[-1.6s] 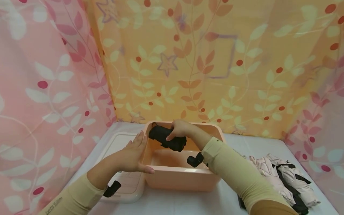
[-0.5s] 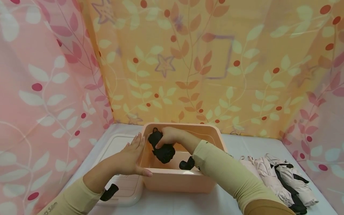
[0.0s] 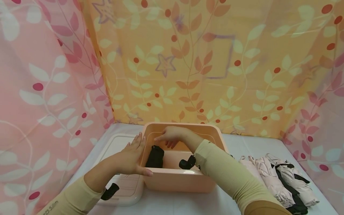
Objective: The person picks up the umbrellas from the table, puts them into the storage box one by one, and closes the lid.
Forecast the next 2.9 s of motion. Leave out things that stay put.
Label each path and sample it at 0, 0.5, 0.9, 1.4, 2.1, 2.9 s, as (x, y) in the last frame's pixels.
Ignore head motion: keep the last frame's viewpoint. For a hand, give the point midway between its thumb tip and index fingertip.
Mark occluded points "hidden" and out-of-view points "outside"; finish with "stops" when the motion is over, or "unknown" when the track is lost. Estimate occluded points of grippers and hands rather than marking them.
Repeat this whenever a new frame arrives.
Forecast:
right hand: (156, 142) (158, 137) (166, 133) (178, 127) (215, 123) (266, 140)

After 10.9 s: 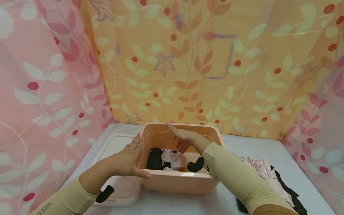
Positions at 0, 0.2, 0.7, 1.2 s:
right hand: (169, 132) (169, 130) (177, 117) (194, 110)

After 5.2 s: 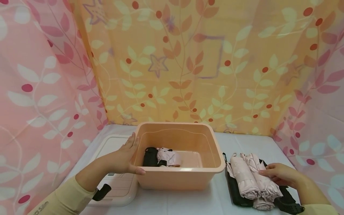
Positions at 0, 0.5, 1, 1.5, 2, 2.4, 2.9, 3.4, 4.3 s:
pink folded umbrella: (263, 177) (263, 177) (263, 177) (264, 165) (248, 134) (222, 122) (194, 125) (179, 131) (179, 147)
right hand: (264, 174) (262, 174) (261, 171) (266, 158) (248, 129) (221, 118) (191, 121) (177, 129) (178, 147)

